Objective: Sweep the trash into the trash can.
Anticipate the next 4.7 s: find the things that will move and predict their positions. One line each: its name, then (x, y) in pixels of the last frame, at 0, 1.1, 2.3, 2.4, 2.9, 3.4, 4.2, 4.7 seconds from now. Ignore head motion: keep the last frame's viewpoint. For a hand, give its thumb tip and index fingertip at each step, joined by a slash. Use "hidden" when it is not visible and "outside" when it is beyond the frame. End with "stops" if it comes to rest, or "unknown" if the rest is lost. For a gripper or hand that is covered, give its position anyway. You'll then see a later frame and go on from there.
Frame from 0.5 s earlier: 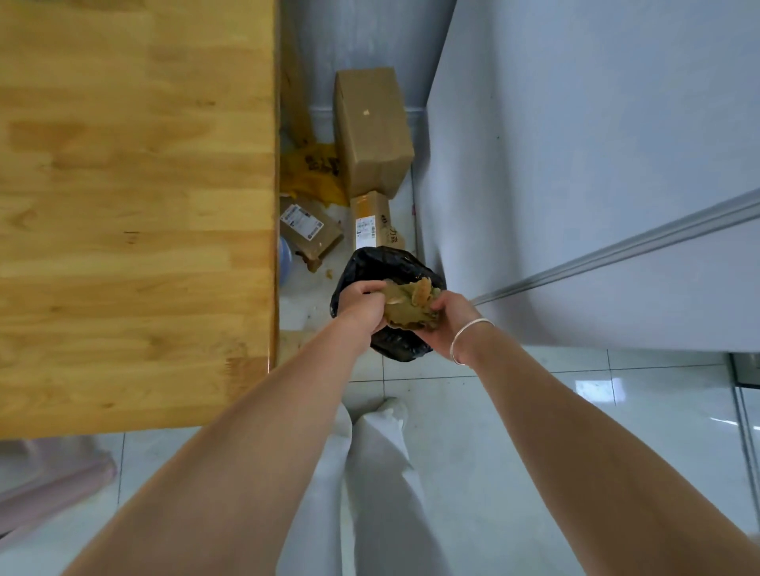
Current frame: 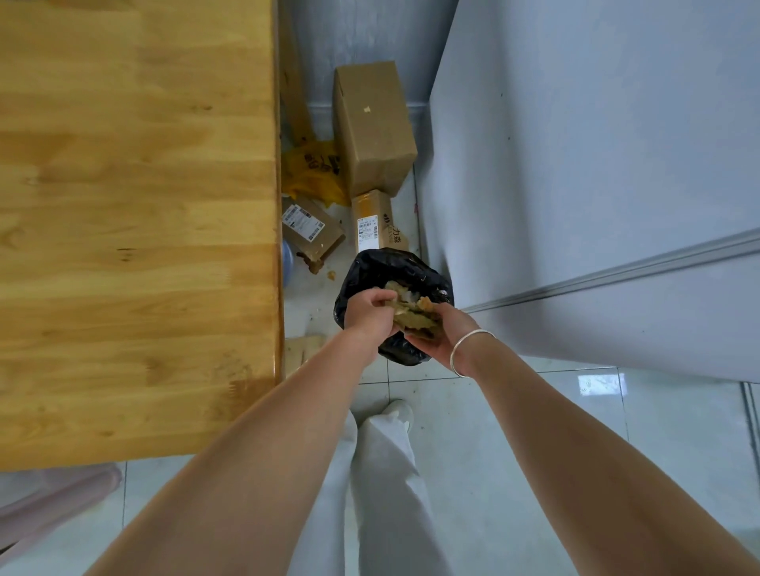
olive-green rag: (411, 318) (394, 304) (388, 299) (384, 294) (375, 290) (379, 284) (387, 305) (387, 314)
left hand: (390, 311)/(398, 293) (381, 303)/(384, 281) (379, 299)/(381, 290) (374, 293)/(375, 284) (360, 289)/(362, 281) (369, 293)/(371, 283) (360, 294)/(367, 293) (362, 289)/(376, 285)
right hand: (421, 307)/(413, 307) (411, 292)/(405, 282) (408, 294)/(400, 292) (417, 285)/(411, 297) (423, 291)/(419, 301) (403, 304)/(403, 290) (436, 288)/(433, 282) (412, 288)/(403, 288)

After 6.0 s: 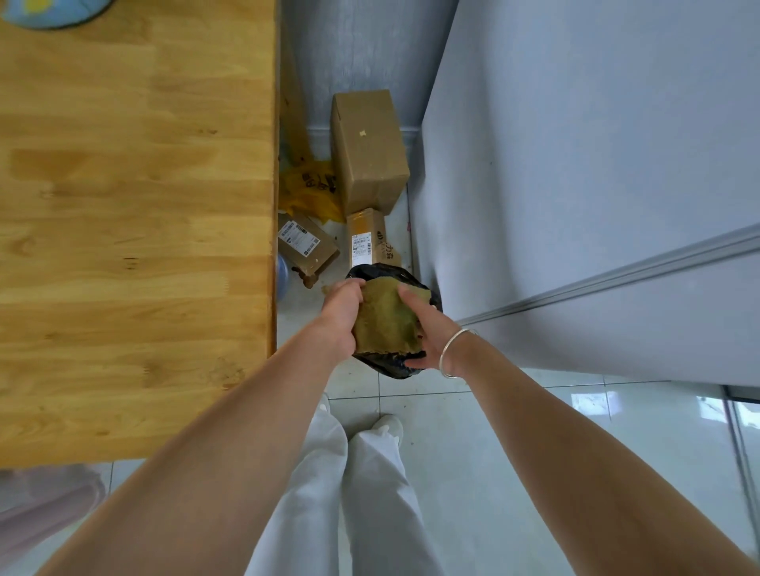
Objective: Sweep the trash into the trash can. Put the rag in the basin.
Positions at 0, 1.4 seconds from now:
olive-green rag: (387, 316) outside
left hand: (359, 300)/(370, 283) outside
right hand: (393, 286)/(397, 311) outside

